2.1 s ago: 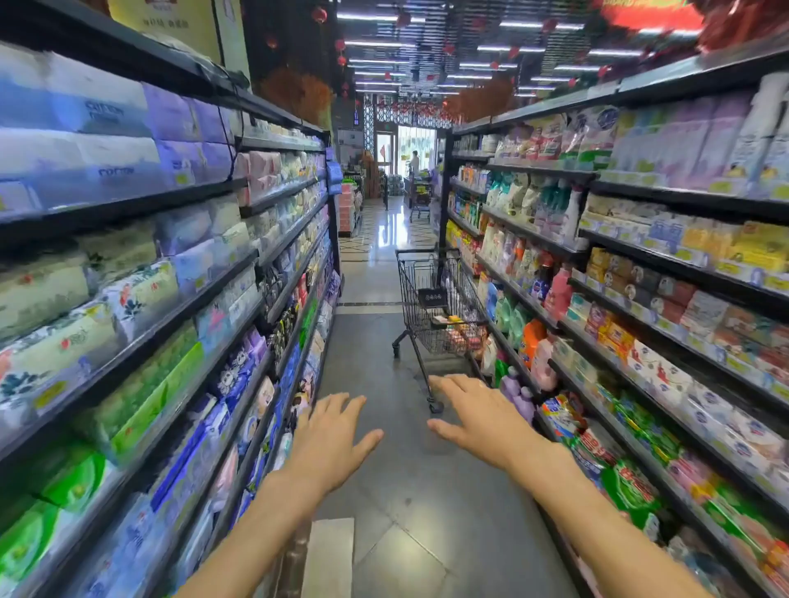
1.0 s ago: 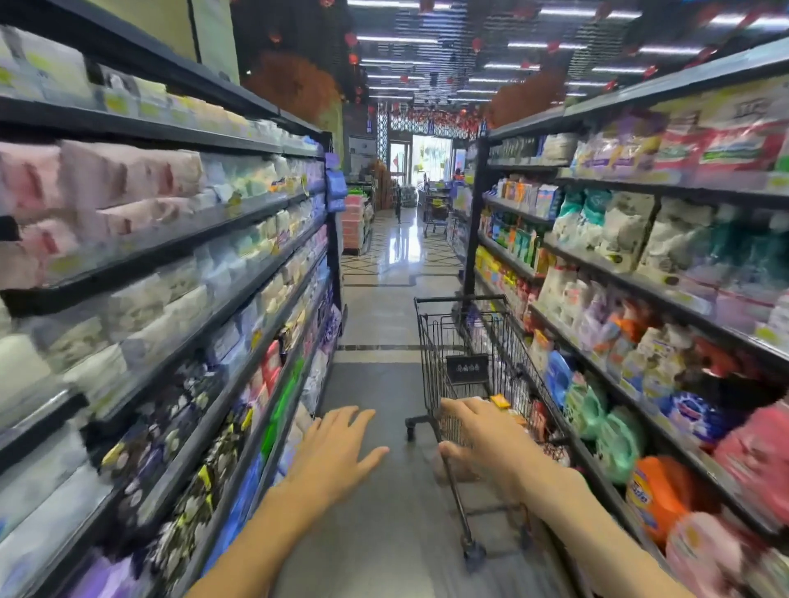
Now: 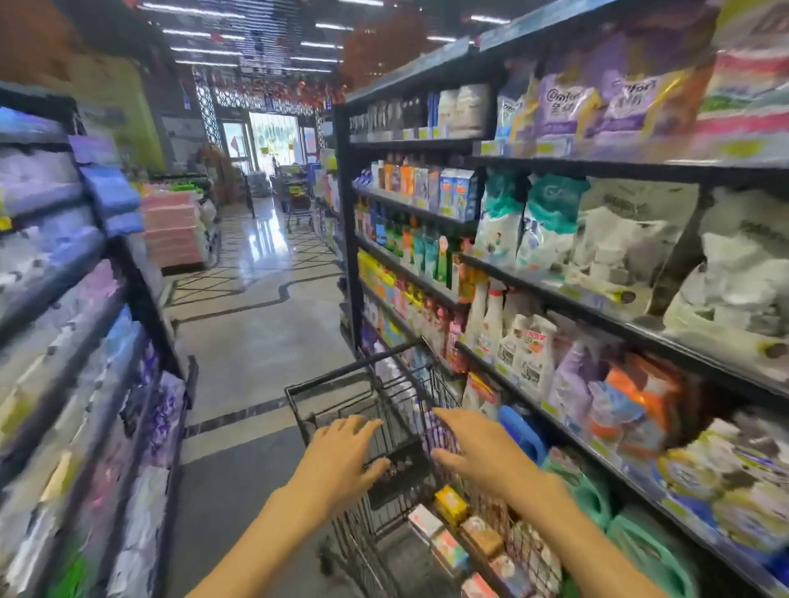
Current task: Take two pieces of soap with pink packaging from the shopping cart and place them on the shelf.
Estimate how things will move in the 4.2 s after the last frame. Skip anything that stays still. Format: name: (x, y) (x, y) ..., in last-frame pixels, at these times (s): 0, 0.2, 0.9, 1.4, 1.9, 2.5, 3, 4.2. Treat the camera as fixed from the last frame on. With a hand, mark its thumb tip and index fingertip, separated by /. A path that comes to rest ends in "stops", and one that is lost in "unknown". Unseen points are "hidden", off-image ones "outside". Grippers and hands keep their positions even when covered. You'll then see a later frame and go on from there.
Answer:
pink and white soap box: (478, 588) (478, 588) (478, 588) (478, 588) (478, 588) (468, 585) (469, 576) outside
left hand: (391, 456)/(381, 412) (443, 417)/(440, 386) (504, 466)/(519, 452) (474, 553)/(491, 542) (462, 585)/(487, 573) (449, 585)/(467, 571) (454, 575)/(469, 562) outside
right hand: (429, 447)/(433, 402) (474, 415)/(481, 381) (553, 486)/(582, 473) (519, 571)/(539, 566) outside/(523, 597) outside outside outside

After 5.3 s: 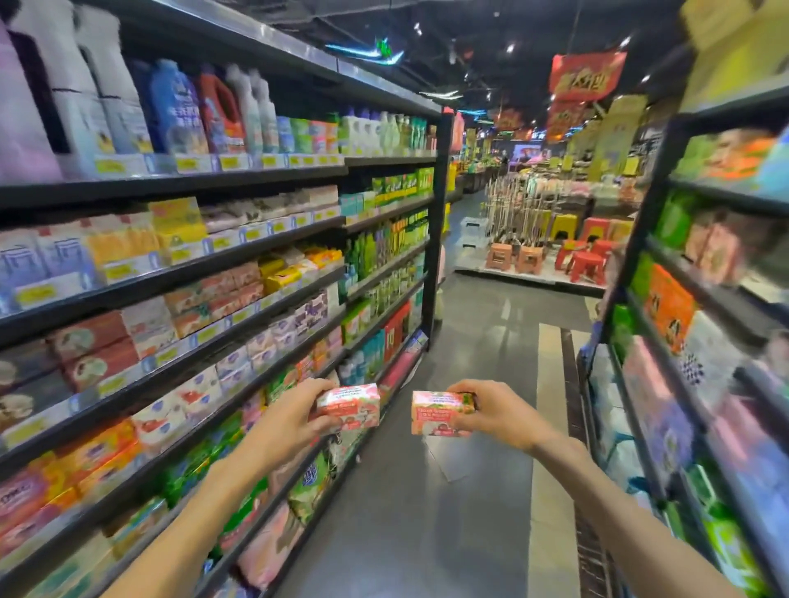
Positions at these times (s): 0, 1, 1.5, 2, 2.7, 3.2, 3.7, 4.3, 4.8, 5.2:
pink and white soap box: (349, 407) (308, 288) (251, 282) (238, 294) (237, 298) (238, 297) (238, 299) (238, 299) (238, 299) hidden
pink soap box with yellow end: (441, 413) (352, 276) (287, 265) (271, 267) (261, 280) (259, 288) (258, 290) (270, 284) (281, 278) hidden
left hand: (340, 422)/(342, 393) (305, 295)/(295, 283) (244, 289)/(230, 278) (232, 301)/(215, 294) (229, 305)/(214, 296) (229, 304)/(217, 295) (229, 304)/(216, 295) (235, 305)/(221, 300) (277, 409)/(245, 416) (353, 576)/outside
right hand: (453, 423)/(448, 405) (360, 278)/(350, 268) (294, 268)/(282, 257) (276, 269)/(266, 261) (265, 281)/(255, 274) (264, 288)/(251, 280) (264, 289)/(252, 280) (259, 288)/(249, 284) (266, 375)/(239, 371) (310, 488)/(261, 527)

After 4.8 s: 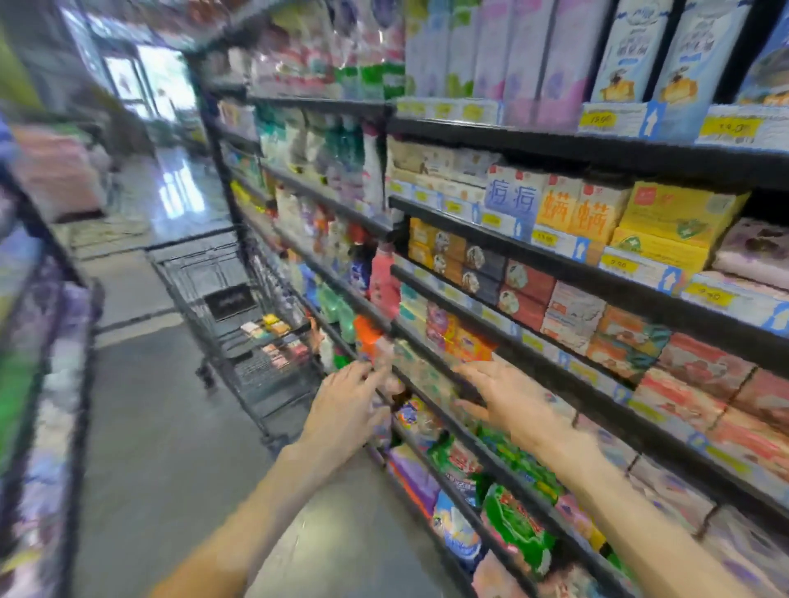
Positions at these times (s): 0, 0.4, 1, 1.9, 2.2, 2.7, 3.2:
left hand: (386, 410)/(381, 377) (191, 413)/(180, 380) (21, 376)/(10, 352) (80, 246)/(82, 241) (138, 226)/(144, 218) (217, 229)/(228, 221) (252, 284)/(264, 281)
right hand: (463, 416)/(461, 382) (254, 392)/(257, 362) (71, 350)/(65, 321) (113, 248)/(114, 231) (155, 225)/(163, 211) (228, 231)/(241, 220) (262, 280)/(276, 278)

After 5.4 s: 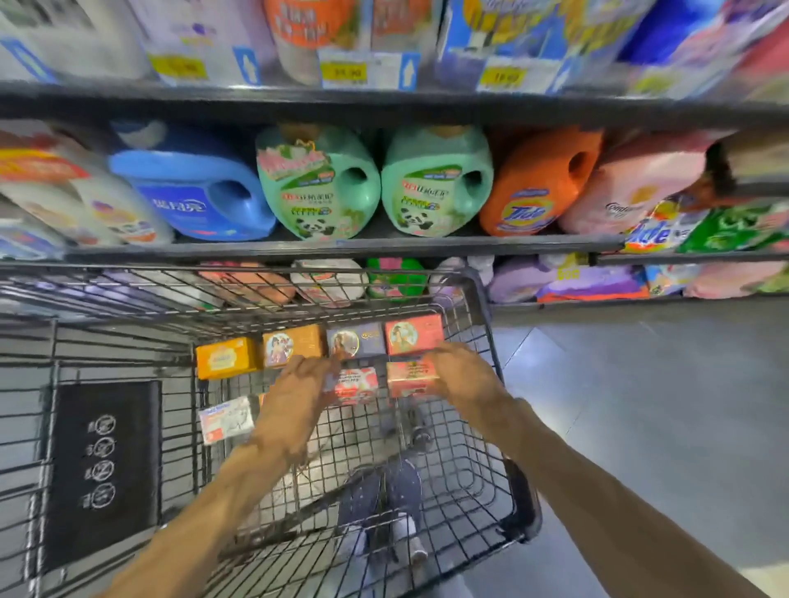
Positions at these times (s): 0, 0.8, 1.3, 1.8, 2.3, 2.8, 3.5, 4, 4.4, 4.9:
pink and white soap box: (354, 385) hidden hidden hidden hidden outside outside outside outside outside
pink soap box with yellow end: (413, 377) hidden hidden hidden hidden hidden outside outside outside outside

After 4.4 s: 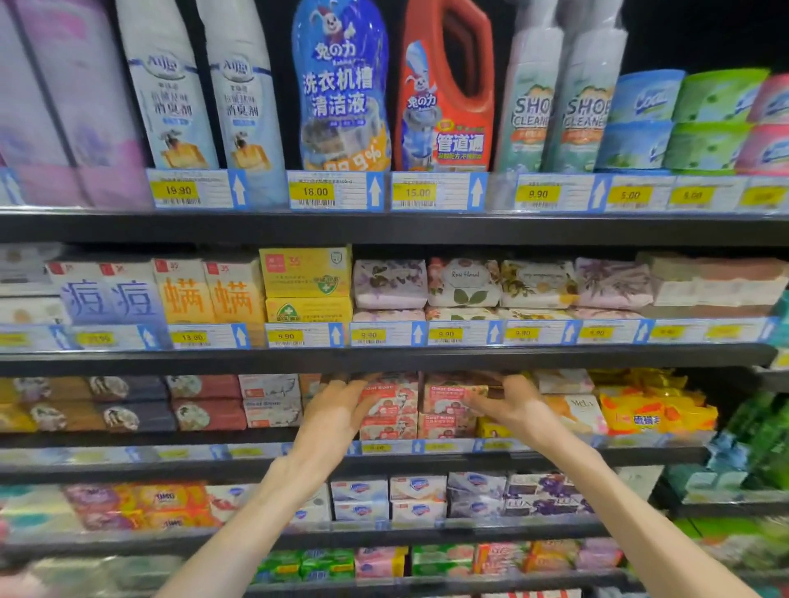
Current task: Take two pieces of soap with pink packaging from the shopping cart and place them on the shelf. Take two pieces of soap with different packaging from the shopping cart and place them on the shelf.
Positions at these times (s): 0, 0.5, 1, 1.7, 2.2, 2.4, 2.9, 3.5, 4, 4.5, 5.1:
left hand: (375, 397)/(372, 378) (375, 391)/(372, 380) (369, 406)/(364, 388) (189, 585)/(175, 538) outside unknown
right hand: (464, 396)/(472, 372) (458, 392)/(465, 369) (460, 405)/(471, 393) (273, 546)/(257, 510) outside unknown

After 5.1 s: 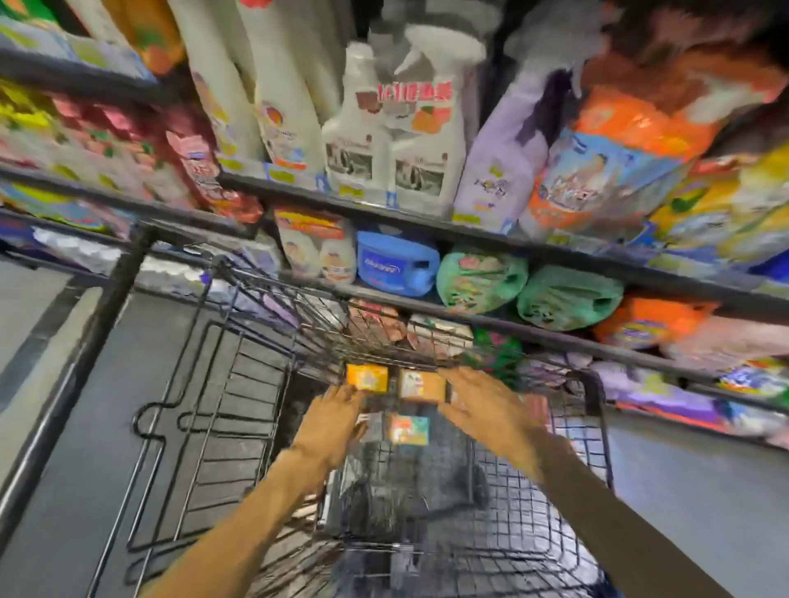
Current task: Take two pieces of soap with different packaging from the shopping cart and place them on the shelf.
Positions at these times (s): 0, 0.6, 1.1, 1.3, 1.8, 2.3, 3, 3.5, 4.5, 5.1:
white soap box: (369, 427) (369, 427) (369, 430) (365, 431) (382, 427) (599, 433) outside hidden hidden outside
orange and teal soap box: (408, 430) (408, 430) (406, 430) (407, 435) (439, 435) (713, 497) hidden hidden hidden outside
left hand: (365, 420)/(364, 391) (354, 439)/(358, 408) (359, 441)/(357, 416) (357, 445)/(357, 420) (369, 437)/(372, 413) (585, 451)/(585, 402) unknown
right hand: (440, 402)/(440, 362) (425, 445)/(427, 424) (412, 428)/(419, 402) (413, 438)/(420, 415) (446, 444)/(448, 420) (727, 534)/(743, 497) unknown

